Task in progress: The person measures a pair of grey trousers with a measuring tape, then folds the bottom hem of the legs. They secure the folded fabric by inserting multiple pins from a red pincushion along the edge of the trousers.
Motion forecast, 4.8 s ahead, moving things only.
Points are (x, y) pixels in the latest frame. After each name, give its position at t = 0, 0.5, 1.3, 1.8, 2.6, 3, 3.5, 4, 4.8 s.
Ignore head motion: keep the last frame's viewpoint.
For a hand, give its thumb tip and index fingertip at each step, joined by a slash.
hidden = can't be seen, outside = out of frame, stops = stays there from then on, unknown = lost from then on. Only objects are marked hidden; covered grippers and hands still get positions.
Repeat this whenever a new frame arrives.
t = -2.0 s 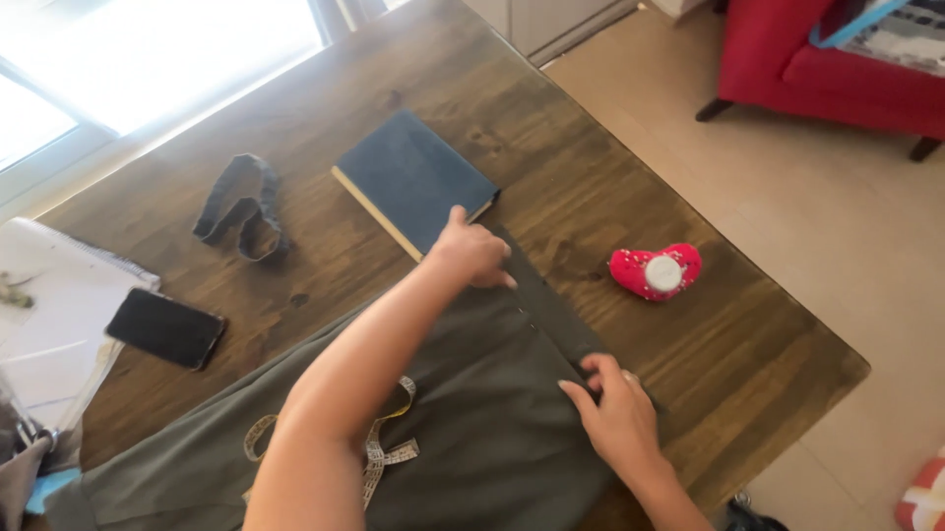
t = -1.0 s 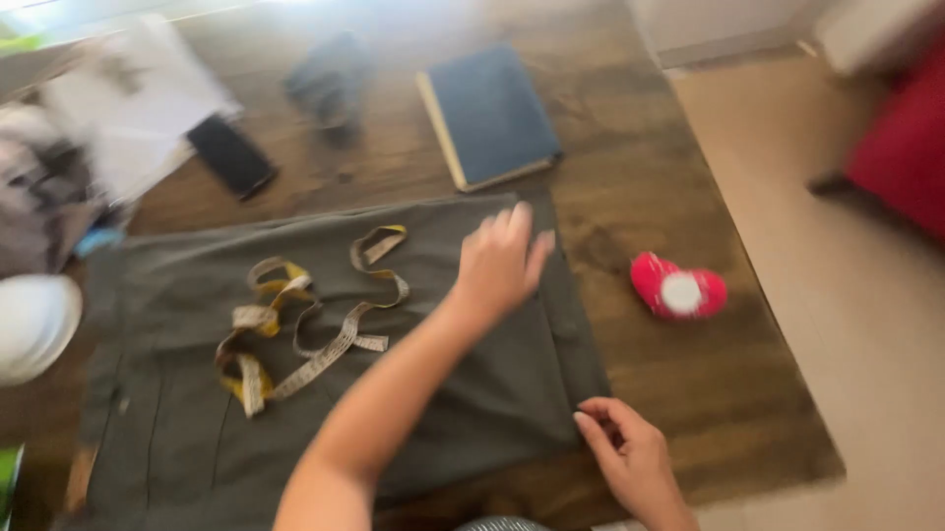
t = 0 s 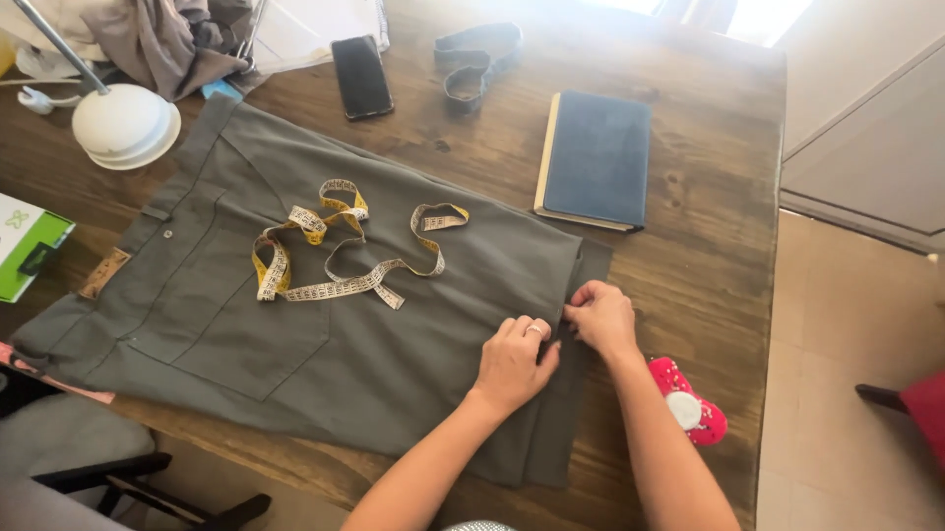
grey trousers: (340, 295) (347, 303) (398, 332) (427, 320) (395, 311) (412, 308) (413, 308) (419, 299) (442, 296)
blue hardcover book: (595, 159) (595, 159) (586, 173) (601, 125) stops
left hand: (552, 349)/(542, 343) (553, 424)/(528, 387) outside/(543, 498) (562, 519)/(564, 507) (533, 530)/outside (539, 520)/(538, 522) (554, 465)/(557, 452) (546, 492)/(565, 493) (647, 343)/(605, 325)
right hand: (564, 311)/(569, 308) (573, 248)/(569, 227) (607, 273)/(576, 247) (731, 429)/(661, 368) (586, 256)/(584, 239) (601, 256)/(591, 240) (603, 258)/(592, 267) (603, 246)/(597, 246) (642, 292)/(603, 296)

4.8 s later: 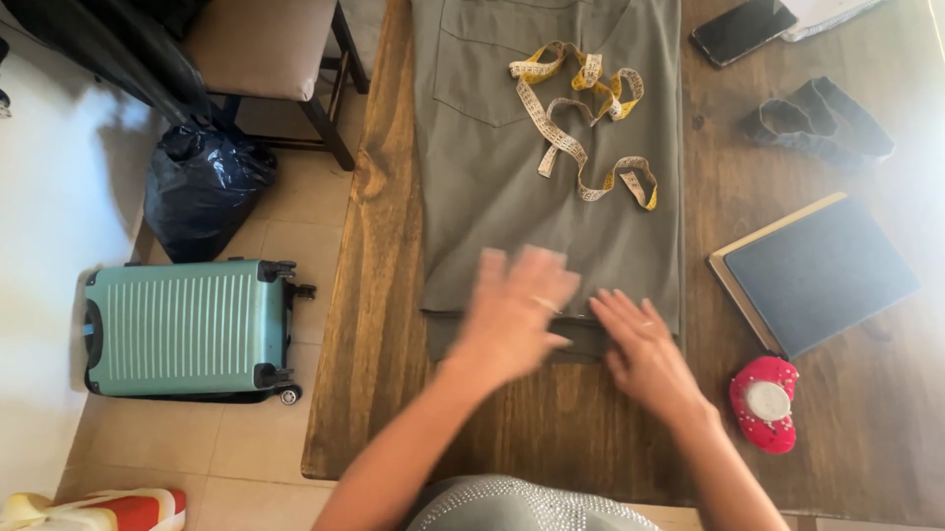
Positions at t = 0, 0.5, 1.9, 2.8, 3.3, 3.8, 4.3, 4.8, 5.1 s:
left hand: (558, 330)/(561, 285) (559, 363)/(570, 310) (571, 365)/(570, 340) (574, 319)/(565, 322) (574, 322)/(575, 331) (573, 322)/(571, 328) (574, 315)/(571, 320) (576, 314)/(580, 318) (573, 314)/(584, 321)
right hand: (620, 354)/(599, 307) (686, 372)/(676, 365) (719, 352)/(715, 369) (611, 325)/(614, 330) (604, 322)/(608, 326) (595, 325)/(599, 329) (599, 323)/(602, 326) (608, 317)/(609, 319) (597, 314)/(600, 315)

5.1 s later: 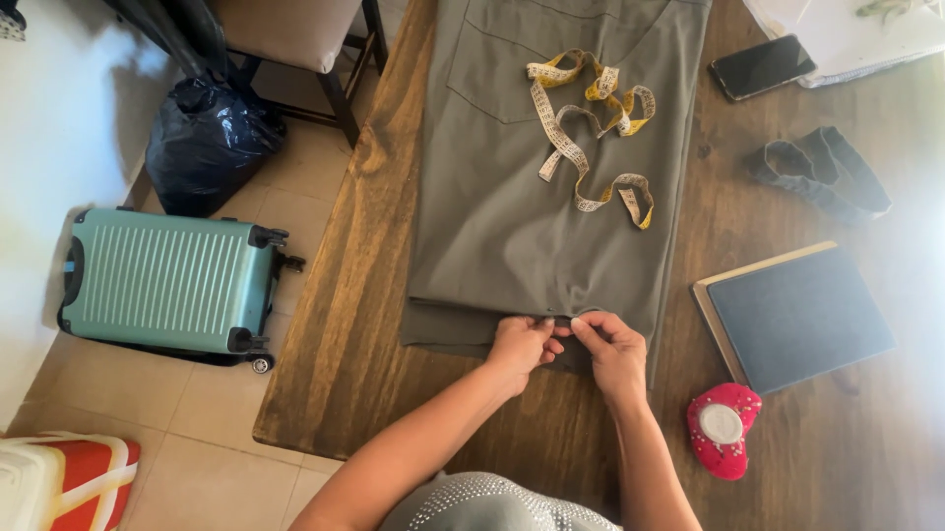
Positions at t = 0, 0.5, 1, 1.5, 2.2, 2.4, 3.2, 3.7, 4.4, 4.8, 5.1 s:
left hand: (551, 318)/(561, 326) (435, 299)/(418, 284) (407, 296)/(422, 295) (421, 298)/(429, 307) (554, 272)/(563, 228) (554, 242)/(552, 207) (441, 325)/(443, 297) (435, 314)/(433, 309) (422, 298)/(436, 297) (406, 292)/(420, 302) (397, 289)/(410, 296)
right hand: (573, 320)/(576, 320) (615, 345)/(627, 328) (658, 361)/(665, 344) (667, 361)/(669, 356) (601, 292)/(601, 260) (578, 264)/(596, 229) (763, 443)/(767, 433) (728, 455)/(740, 453) (647, 356)/(648, 346) (662, 363)/(666, 353) (662, 365)/(667, 353)

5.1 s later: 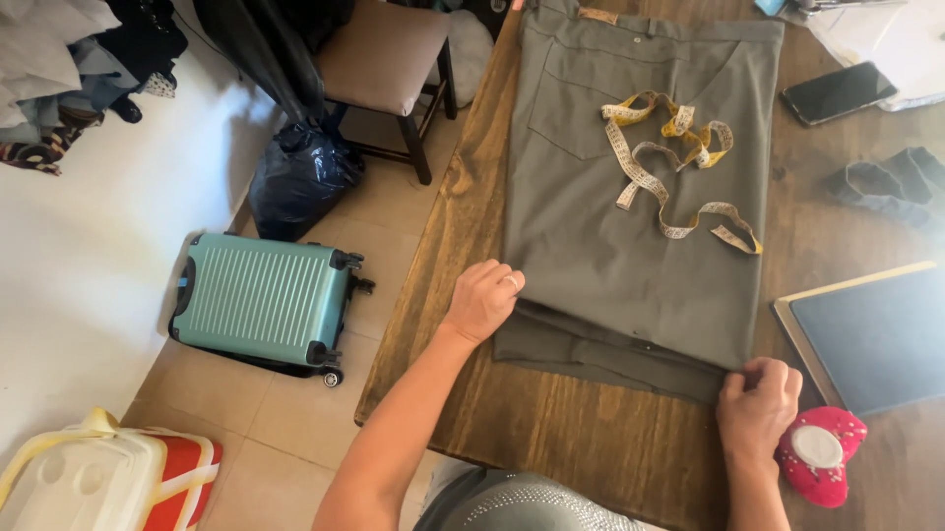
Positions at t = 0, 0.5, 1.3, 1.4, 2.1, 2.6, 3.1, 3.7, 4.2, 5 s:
sewing pin: hidden hidden hidden hidden (713, 366) (691, 372) hidden hidden (646, 345) (628, 339)
left hand: (488, 293)/(501, 298) (500, 298)/(502, 293) (488, 313)/(497, 304) (494, 311)/(498, 306) (514, 321)/(509, 306) (633, 418)/(640, 357) (657, 423)/(651, 355) (635, 408)/(626, 348) (583, 370)/(583, 358) (607, 336)/(601, 336)
right hand: (746, 383)/(752, 370) (752, 380)/(756, 364) (522, 380)/(546, 326) (526, 376)/(551, 325) (718, 382)/(734, 381) (692, 377)/(703, 382) (703, 343)/(698, 317) (708, 368)/(703, 354) (651, 358)/(653, 350) (646, 351)/(629, 343)

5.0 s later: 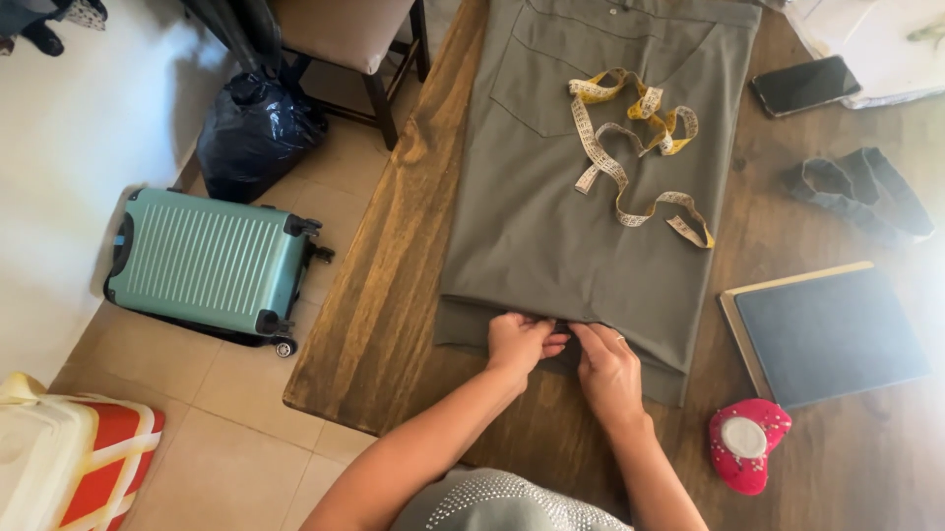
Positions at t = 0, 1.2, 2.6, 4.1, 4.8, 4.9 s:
grey trousers: (594, 184) (586, 188) (584, 187) (590, 194) (594, 198) (597, 204)
left hand: (553, 320)/(548, 320) (547, 314)/(547, 320) (520, 332)/(521, 325) (489, 323)/(472, 321) (442, 306)/(451, 296) (444, 314)/(458, 298)
right hand: (589, 337)/(572, 329) (569, 332)/(588, 328) (571, 364)/(607, 325) (685, 380)/(688, 371) (691, 382)/(701, 366) (694, 381)/(704, 365)

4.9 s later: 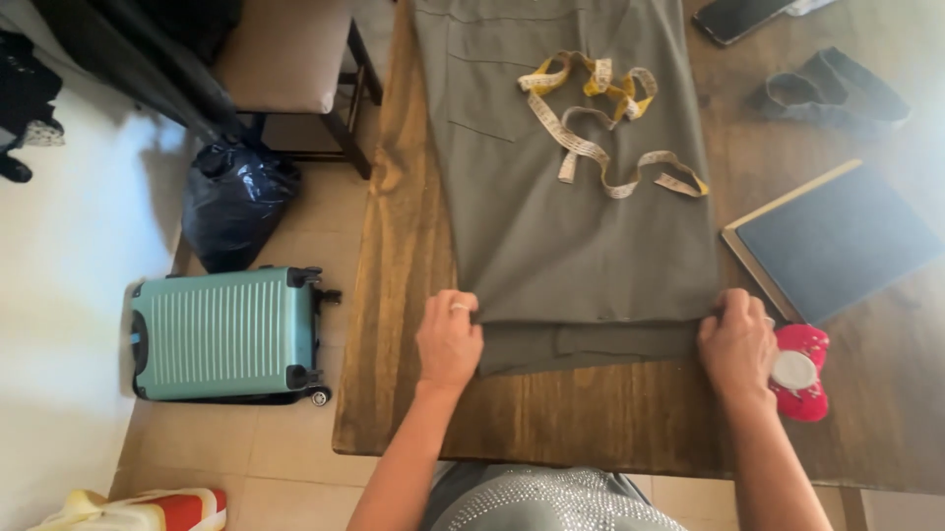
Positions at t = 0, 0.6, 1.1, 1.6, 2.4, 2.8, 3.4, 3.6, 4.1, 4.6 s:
sewing pin: hidden hidden hidden (805, 387) (645, 306) (517, 330) (525, 337) (529, 335) (626, 285) (531, 331)
left hand: (460, 326)/(469, 308) (508, 352)/(524, 317) (565, 362)/(569, 326) (643, 353)/(654, 314) (517, 343)/(525, 318) (486, 342)/(486, 337) (489, 337)/(501, 341) (491, 330)/(499, 338) (502, 324)/(511, 338) (499, 330)/(500, 347)
right hand: (717, 324)/(722, 306) (803, 380)/(817, 368) (796, 400)/(817, 399) (812, 390)/(822, 389) (674, 298)/(678, 306) (530, 323)/(535, 324) (533, 322)/(534, 327) (540, 319)/(539, 323) (631, 293)/(639, 288) (543, 327)/(544, 330)

